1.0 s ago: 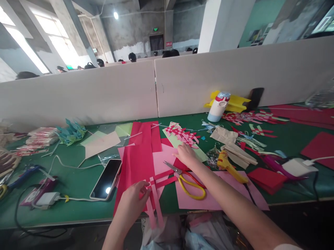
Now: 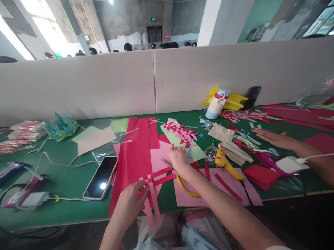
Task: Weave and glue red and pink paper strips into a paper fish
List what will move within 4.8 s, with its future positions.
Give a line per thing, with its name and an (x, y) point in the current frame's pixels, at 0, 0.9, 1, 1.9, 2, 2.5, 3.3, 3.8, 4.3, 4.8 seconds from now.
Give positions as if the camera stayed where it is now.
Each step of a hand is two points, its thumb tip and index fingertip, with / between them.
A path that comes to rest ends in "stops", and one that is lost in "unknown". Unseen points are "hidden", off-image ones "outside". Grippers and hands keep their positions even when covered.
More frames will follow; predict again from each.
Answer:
large pink paper sheet: (161, 156) (161, 152) (162, 151) (166, 150) (167, 150) (166, 149) (235, 118) (280, 147) stops
left hand: (147, 187)/(149, 186) (159, 168)/(161, 165) (160, 163)/(162, 161) (163, 149)/(164, 153) (164, 149)/(165, 153) (158, 154)/(159, 152) (158, 157)/(159, 156) (154, 168)/(155, 167) (143, 186)/(142, 181) (150, 185)/(149, 176)
right hand: (171, 153)/(172, 145) (169, 150)/(170, 141) (171, 148)/(173, 139) (174, 149)/(171, 140) (172, 147)/(171, 140) (167, 146)/(172, 151) (243, 129)/(242, 127) (220, 143)/(219, 140) (190, 167)/(187, 165) (187, 182)/(186, 176)

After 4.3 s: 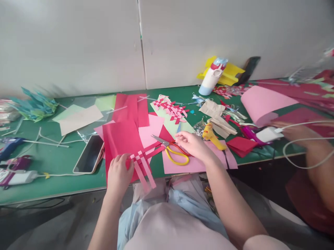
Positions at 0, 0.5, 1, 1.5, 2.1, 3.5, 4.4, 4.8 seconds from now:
woven red and pink paper fish: (139, 157) (141, 156) (136, 165) (136, 177) (131, 183) (115, 192) (136, 200) (138, 202)
yellow and red handled scissors: (172, 149) (172, 149) (172, 149) (172, 149) (172, 149) (169, 152) (181, 215) (178, 221)
left hand: (132, 160)/(132, 156) (139, 159)/(138, 151) (140, 164)/(141, 165) (142, 175)/(143, 175) (138, 175)/(138, 172) (127, 176)/(124, 170) (147, 190)/(145, 190) (151, 192)/(149, 192)
right hand: (177, 140)/(175, 139) (174, 154)/(174, 149) (141, 161)/(142, 160) (148, 164)/(149, 169) (173, 172)/(173, 174) (175, 154)/(179, 148) (182, 228)/(180, 218) (183, 229)/(178, 226)

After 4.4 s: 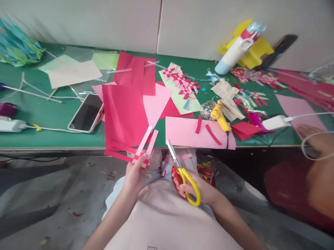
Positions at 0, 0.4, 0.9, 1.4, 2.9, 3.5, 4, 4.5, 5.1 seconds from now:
woven red and pink paper fish: (139, 158) (141, 160) (140, 160) (139, 159) (128, 156) stops
yellow and red handled scissors: (181, 176) (178, 180) (175, 180) (175, 180) (168, 171) stops
left hand: (147, 154)/(145, 155) (152, 156)/(149, 157) (153, 160)/(149, 160) (152, 160)/(148, 161) (138, 161)/(132, 166) stops
right hand: (178, 187)/(176, 181) (179, 187)/(172, 186) (178, 186)/(173, 185) (177, 188)/(172, 185) (170, 173)/(167, 177) (171, 174)/(168, 178) (170, 175)/(168, 179) (170, 179)/(168, 180) (170, 176)/(167, 179)

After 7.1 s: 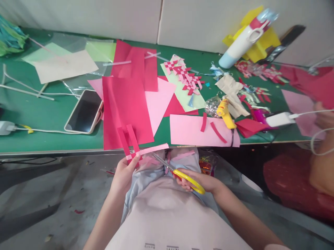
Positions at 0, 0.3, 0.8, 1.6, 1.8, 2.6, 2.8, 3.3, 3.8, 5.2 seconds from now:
woven red and pink paper fish: (134, 156) (135, 156) (137, 157) (140, 157) (140, 158) (138, 162) (140, 164) (150, 167) (152, 168) (155, 167)
yellow and red handled scissors: (178, 174) (179, 175) (179, 175) (196, 175) (197, 172) (166, 171) (167, 174) (168, 175) hidden (170, 175)
left hand: (141, 153)/(143, 156) (144, 153)/(143, 156) (146, 157)/(145, 156) (137, 150)/(139, 152) (135, 151)/(139, 151) (132, 154)/(135, 154) (136, 155)/(135, 160) (148, 157)/(146, 163) (151, 156)/(149, 163) (151, 155)/(151, 163)
right hand: (179, 178)/(175, 180) (180, 180)/(175, 180) (180, 182)/(175, 180) (198, 179)/(195, 182) (200, 181)/(195, 178) (163, 178)/(162, 178) (164, 179)/(165, 182) (166, 180)/(166, 183) unknown

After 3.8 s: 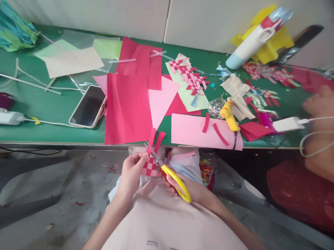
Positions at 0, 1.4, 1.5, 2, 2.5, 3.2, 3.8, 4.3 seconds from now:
woven red and pink paper fish: (151, 165) (153, 164) (153, 163) (153, 163) (154, 165) (146, 127) (148, 117) (148, 115)
yellow and red handled scissors: hidden (168, 172) (168, 172) (168, 171) (168, 170) (196, 146) (193, 137) (192, 135)
left hand: (150, 152)/(148, 159) (151, 152)/(150, 160) (151, 152)/(150, 161) (151, 152)/(150, 159) (152, 153)/(151, 161) (152, 119)/(149, 122) (156, 107)/(157, 111) (149, 108)/(157, 111)

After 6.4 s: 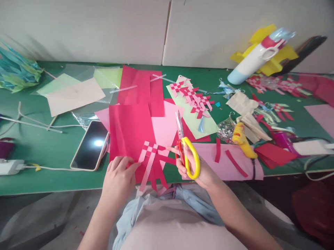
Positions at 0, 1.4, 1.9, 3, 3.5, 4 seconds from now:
woven red and pink paper fish: (151, 151) (143, 152) (148, 154) (141, 161) (141, 164) (139, 168)
yellow and red handled scissors: (185, 147) (207, 163) (210, 193) (184, 200) (177, 193) (172, 194)
left hand: (130, 169)/(141, 164) (148, 157)/(144, 155) (138, 157)/(131, 146) (133, 190)/(140, 191) (134, 190)/(140, 194) (131, 195)/(133, 205)
right hand: (183, 143)/(168, 151) (208, 164)/(196, 171) (211, 197)/(202, 197) (185, 210)/(187, 208) (179, 205)/(184, 203) (175, 204)/(180, 204)

